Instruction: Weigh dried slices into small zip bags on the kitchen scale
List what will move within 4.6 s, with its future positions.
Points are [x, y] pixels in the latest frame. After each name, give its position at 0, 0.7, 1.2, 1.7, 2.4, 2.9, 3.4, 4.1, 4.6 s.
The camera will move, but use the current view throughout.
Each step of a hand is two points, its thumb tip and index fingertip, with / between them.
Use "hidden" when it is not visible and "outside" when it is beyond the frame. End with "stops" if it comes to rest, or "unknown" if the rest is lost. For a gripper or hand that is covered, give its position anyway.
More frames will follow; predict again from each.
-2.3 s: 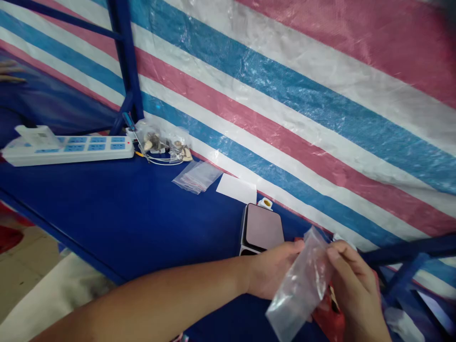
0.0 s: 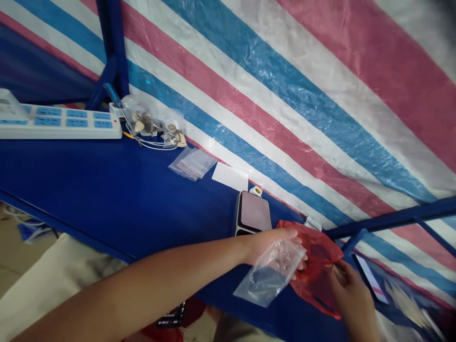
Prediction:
small clear zip bag: [271, 272] [276, 258] [282, 257] [280, 257] [294, 247] [269, 215] stops
red plastic bag: [313, 266] [332, 269] stops
large pale dried slice: hidden [306, 212] [296, 224] [290, 239] [286, 262] [262, 215] stops
left hand: [295, 235]/[302, 250] [285, 221]/[302, 235] [286, 219]/[303, 243] [287, 221]/[303, 244] [283, 205]/[296, 227] [238, 177]/[237, 178] stops
right hand: [325, 268]/[328, 267] [308, 214]/[310, 207] [297, 221]/[294, 212] [296, 225]/[291, 214] [301, 218]/[300, 219] [287, 209]/[288, 208] [312, 227]/[310, 239] [311, 240]/[310, 244] [302, 255]/[305, 254]

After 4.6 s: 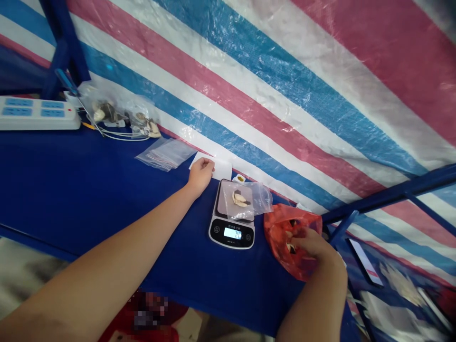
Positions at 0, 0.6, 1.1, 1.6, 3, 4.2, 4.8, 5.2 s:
small pale dried slice: hidden [298, 223] [289, 213] [278, 202] [268, 219] [244, 200] stops
right hand: [288, 239]/[291, 238] [294, 227]/[293, 228] unknown

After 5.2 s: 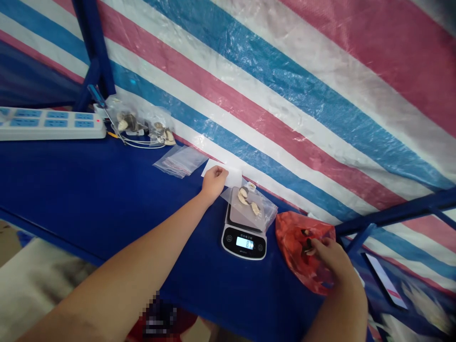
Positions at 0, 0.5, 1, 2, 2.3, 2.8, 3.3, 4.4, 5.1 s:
dark-edged dried slice: hidden hidden hidden [279, 224] [278, 226] [278, 227] [280, 225] [277, 222] [259, 211]
right hand: [310, 240]/[308, 246] [316, 234]/[311, 243] [307, 235]/[308, 247] [276, 222]/[277, 215] [275, 222]/[276, 215] [275, 219]/[276, 217] [277, 217]/[277, 221] [279, 215]/[277, 218] [282, 219]/[285, 213]

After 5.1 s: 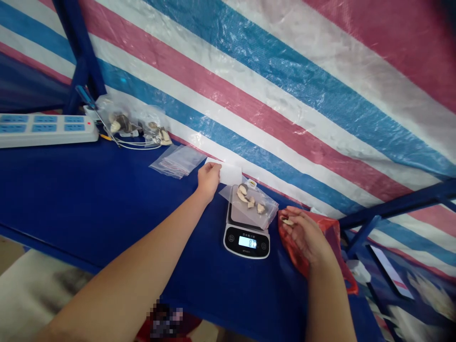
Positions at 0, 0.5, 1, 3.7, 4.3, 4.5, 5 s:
small clear zip bag: hidden hidden hidden [242, 298] [207, 302] [204, 306] [204, 297]
long pale dried slices: hidden hidden hidden [323, 274] [264, 264] [244, 272] [188, 321]
left hand: [222, 167]/[218, 169] [221, 167]/[217, 169] [220, 167]/[217, 169] outside/[303, 323] outside/[256, 305] outside/[255, 310] [230, 296]/[264, 269]
right hand: [286, 216]/[288, 209] [318, 222]/[321, 215] [318, 222]/[332, 228] [283, 287]/[286, 304] [247, 274]/[236, 273] [245, 284]/[229, 278] [332, 252]/[326, 255]

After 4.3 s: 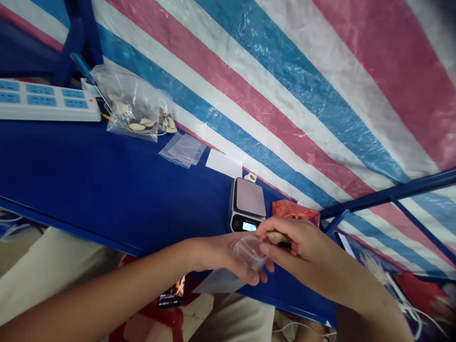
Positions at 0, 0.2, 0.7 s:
long pale dried slices: [278, 238] [262, 244] [219, 279]
left hand: [260, 290]/[269, 267] [263, 296]/[268, 270] [256, 259]/[272, 244]
right hand: [265, 246]/[256, 245] [263, 252]/[251, 249] [315, 234]/[310, 237]

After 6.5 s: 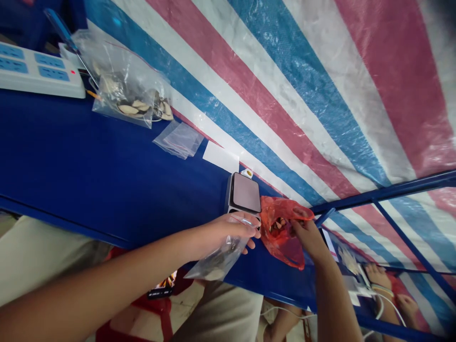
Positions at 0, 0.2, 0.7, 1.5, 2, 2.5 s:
small clear zip bag: [223, 250] [277, 208] [253, 203] stops
red plastic bag: [284, 230] [287, 241] [297, 215] stops
long pale dried slices: [214, 273] [230, 239] [251, 193] stops
bunch of dark-edged dried slices: hidden hidden [295, 250] [280, 234] [268, 233] [270, 226]
left hand: [261, 231]/[259, 226] [296, 232]/[300, 210] [257, 181]/[261, 165] [234, 160]/[230, 166] [240, 166]/[235, 171] [244, 183]/[242, 184]
right hand: [290, 219]/[289, 213] [285, 228]/[287, 222] [290, 246]/[294, 243] [280, 236]/[282, 237] [276, 235]/[278, 238] [273, 228]/[275, 232]

